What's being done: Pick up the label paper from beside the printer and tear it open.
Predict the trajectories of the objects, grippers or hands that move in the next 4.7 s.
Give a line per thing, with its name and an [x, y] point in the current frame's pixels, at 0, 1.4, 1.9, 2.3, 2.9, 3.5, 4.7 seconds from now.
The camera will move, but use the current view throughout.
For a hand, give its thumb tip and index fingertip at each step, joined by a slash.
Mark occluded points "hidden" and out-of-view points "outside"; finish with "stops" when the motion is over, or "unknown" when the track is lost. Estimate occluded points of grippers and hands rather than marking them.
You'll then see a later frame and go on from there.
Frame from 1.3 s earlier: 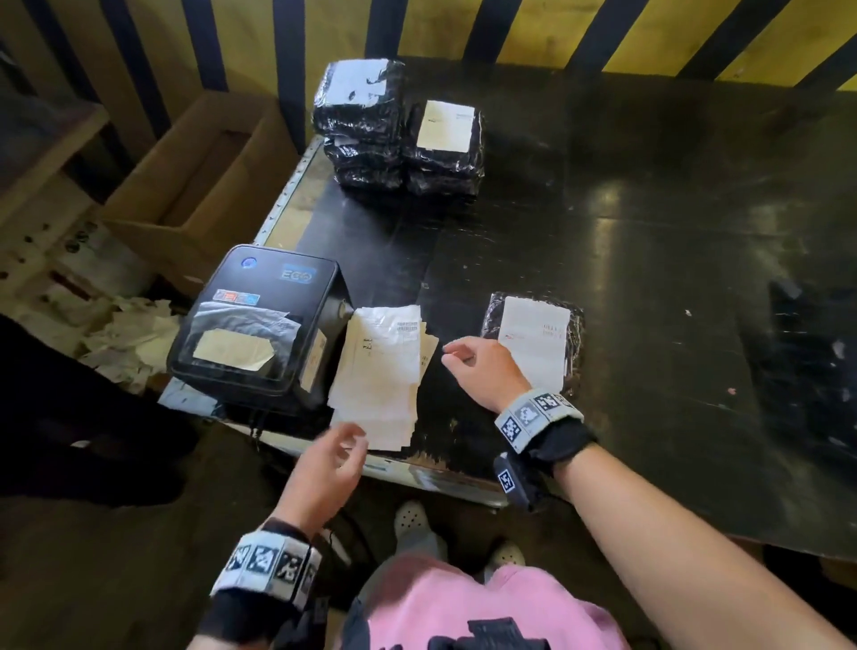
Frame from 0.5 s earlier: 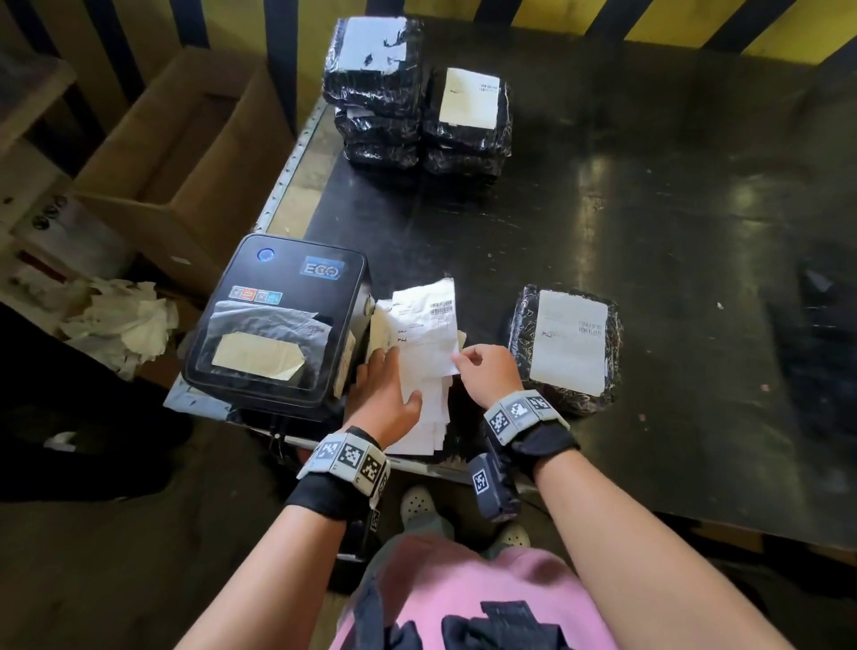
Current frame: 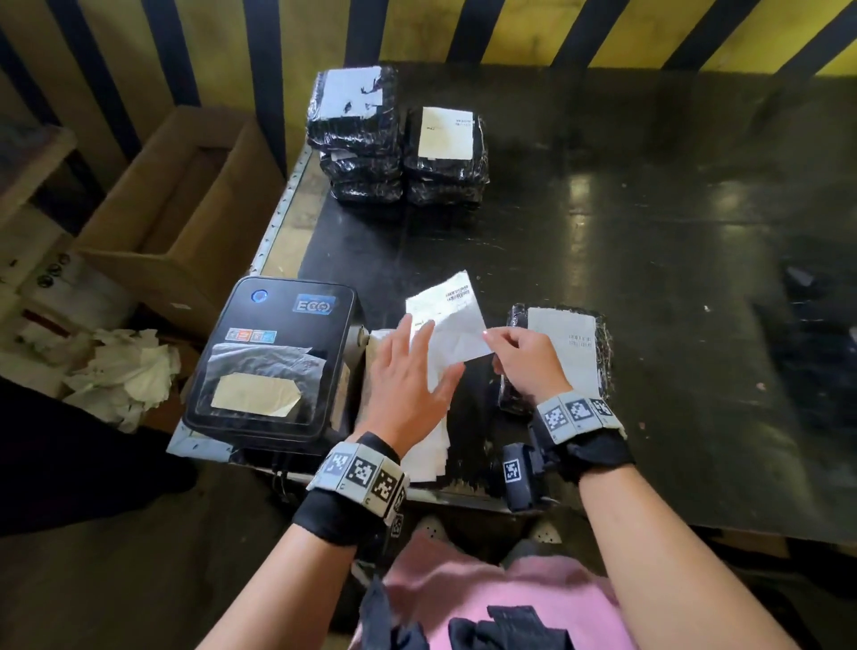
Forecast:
printed shipping label: [449, 319] [558, 282] [556, 292] [550, 274] [555, 263] [547, 264] [574, 274]
white label backing sheet: hidden hidden hidden hidden hidden [661, 277] [729, 336]
left hand: [457, 361]/[431, 316] [544, 283]/[548, 273] [539, 271]/[543, 279] [534, 258]/[543, 263] [504, 245]/[515, 254] [496, 235]/[502, 244] [583, 279]/[580, 283]
right hand: [487, 330]/[481, 334] [557, 283]/[546, 283] [562, 284]/[549, 290] [581, 265]/[559, 276] [627, 268]/[620, 275] [709, 281]/[695, 290] [615, 223]/[601, 249]

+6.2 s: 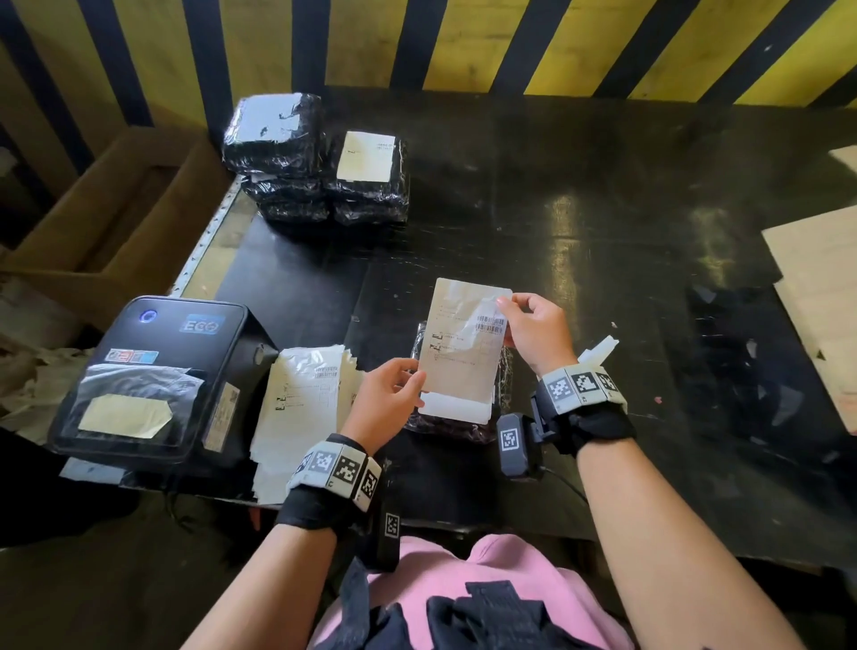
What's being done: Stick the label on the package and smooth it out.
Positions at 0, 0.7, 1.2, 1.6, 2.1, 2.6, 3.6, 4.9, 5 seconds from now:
printed shipping label: [463, 340] [465, 365] [459, 371] [460, 372] [460, 372] [459, 372] [457, 374] [458, 372] [449, 369]
left hand: [421, 370]/[424, 364] [432, 395]/[427, 370] [429, 397]/[422, 372] [428, 395]/[422, 369] [428, 395]/[424, 369] [429, 395]/[427, 373] [427, 398]/[427, 376] [436, 355]/[438, 327] [430, 351]/[430, 324]
right hand: [501, 295]/[497, 302] [496, 325]/[502, 315] [491, 339]/[487, 336] [491, 338]/[485, 336] [490, 337]/[483, 335] [491, 337]/[484, 336] [487, 344]/[499, 329] [482, 362]/[485, 331] [467, 358]/[462, 331]

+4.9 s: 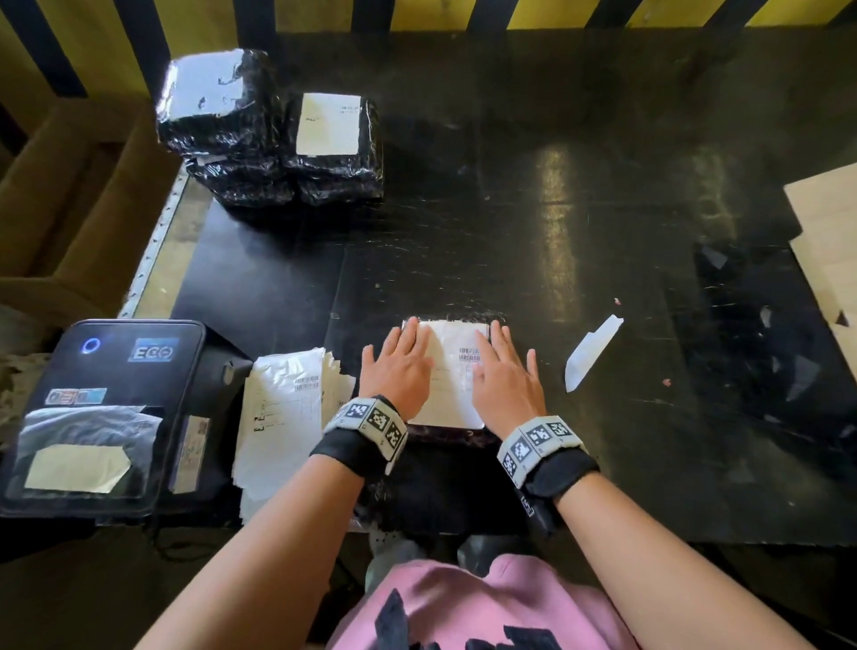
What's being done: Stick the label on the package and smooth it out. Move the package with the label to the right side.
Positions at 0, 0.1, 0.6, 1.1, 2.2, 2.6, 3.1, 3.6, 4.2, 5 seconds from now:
black plastic-wrapped package: [453, 382] [453, 382] [453, 382] [453, 382] [453, 382] [452, 379] [438, 378] [449, 294] [460, 266] [473, 236]
printed shipping label: [451, 373] [441, 371] [446, 372] [453, 373] [453, 373] [451, 373] [434, 372] [446, 285] [460, 256] [475, 225]
left hand: [426, 357]/[426, 323] [419, 353]/[417, 321] [419, 355]/[418, 323] [424, 357]/[420, 322] [421, 417]/[428, 375] [405, 413]/[412, 387] [390, 415]/[402, 395] [279, 551]/[281, 554] unknown
right hand: [477, 361]/[478, 325] [460, 359]/[453, 327] [472, 359]/[480, 325] [475, 399]/[491, 369] [492, 424]/[491, 393] [480, 400]/[501, 388] [463, 397]/[470, 387] [469, 305]/[482, 306] unknown

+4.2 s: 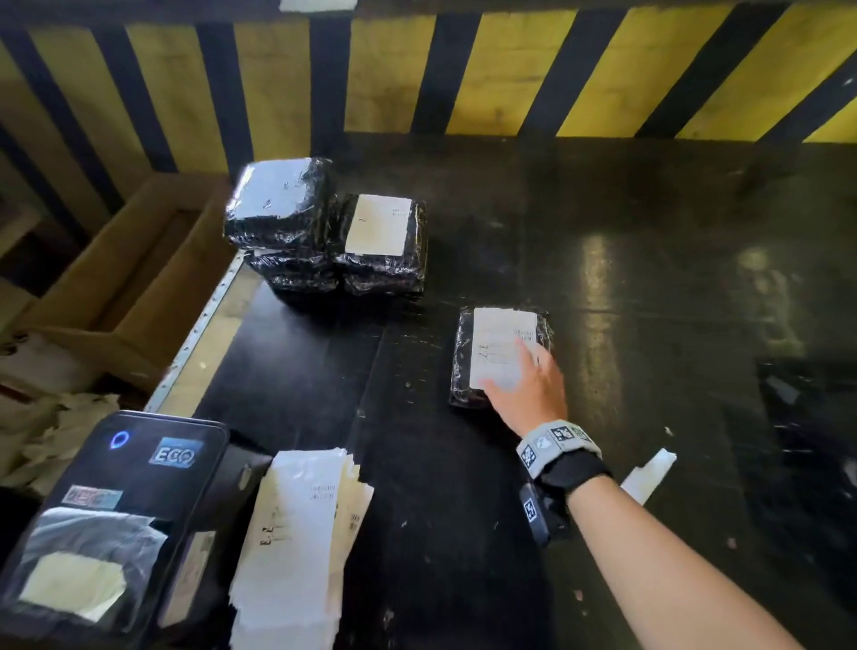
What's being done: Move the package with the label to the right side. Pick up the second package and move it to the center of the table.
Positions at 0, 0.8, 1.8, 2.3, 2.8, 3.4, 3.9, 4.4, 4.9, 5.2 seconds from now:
black plastic-wrapped package: [493, 379] [508, 343] stops
black plastic-wrapped package: [379, 235] [379, 235] hidden hidden hidden hidden hidden [431, 563] stops
printed shipping label: [495, 367] [511, 331] stops
printed shipping label: [293, 523] [293, 523] [293, 523] [293, 523] [293, 523] [293, 523] [293, 523] [293, 523] [319, 493] [321, 487]

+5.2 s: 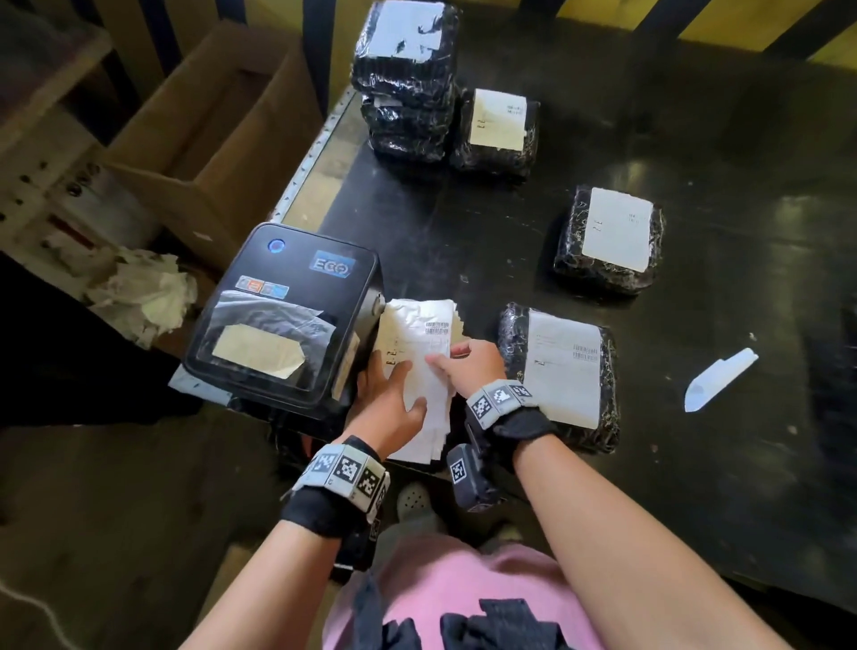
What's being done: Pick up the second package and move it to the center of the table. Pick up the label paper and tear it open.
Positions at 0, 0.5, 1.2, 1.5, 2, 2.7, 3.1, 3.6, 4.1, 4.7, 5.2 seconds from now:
printed shipping label: [418, 340] [428, 338] [457, 309] [482, 297] [540, 298] [566, 283] [566, 289] [551, 311] [563, 278] [562, 261] [538, 271]
left hand: [423, 398]/[407, 360] [420, 402]/[389, 356] [422, 407]/[388, 356] [491, 359]/[473, 302] [570, 358]/[572, 308] [571, 310]/[571, 279] [569, 310]/[569, 286] [577, 307]/[576, 311] [558, 278]/[558, 285] [525, 253]/[530, 267] [496, 228]/[502, 243]
right hand: [426, 357]/[436, 367] [449, 344]/[449, 353] [490, 320]/[491, 322] [525, 307]/[523, 308] [581, 294]/[560, 303] [581, 319]/[559, 310] [580, 315]/[561, 313] [575, 313]/[560, 315] [594, 298]/[575, 296] [614, 287]/[608, 294] [672, 297]/[652, 308]

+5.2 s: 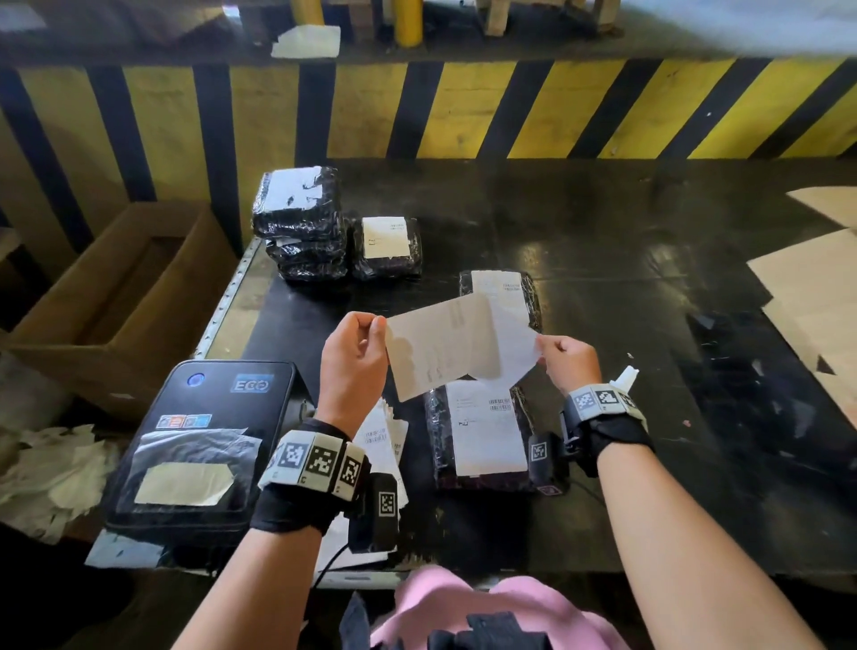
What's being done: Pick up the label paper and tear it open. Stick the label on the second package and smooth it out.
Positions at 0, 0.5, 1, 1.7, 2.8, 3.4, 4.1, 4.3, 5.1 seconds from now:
printed shipping label: [441, 344] [429, 335] [428, 328] [480, 350] [486, 355] [493, 404] [489, 419] stops
white label backing sheet: [514, 351] [536, 341] [591, 362] hidden [615, 354] stops
left hand: [379, 317]/[386, 328] [366, 318]/[373, 328] [407, 314]/[413, 322] [473, 343]/[470, 347] [449, 384]/[448, 373] [463, 434]/[453, 404] [470, 457]/[450, 423] [468, 454]/[450, 419] [465, 451]/[448, 419]
right hand: [543, 339]/[534, 351] [590, 352]/[580, 359] [628, 360]/[618, 364] [496, 294]/[492, 316] [521, 302]/[517, 305] [518, 350]/[512, 352] [510, 376]/[509, 370] [504, 379]/[500, 381] [502, 379]/[495, 375]

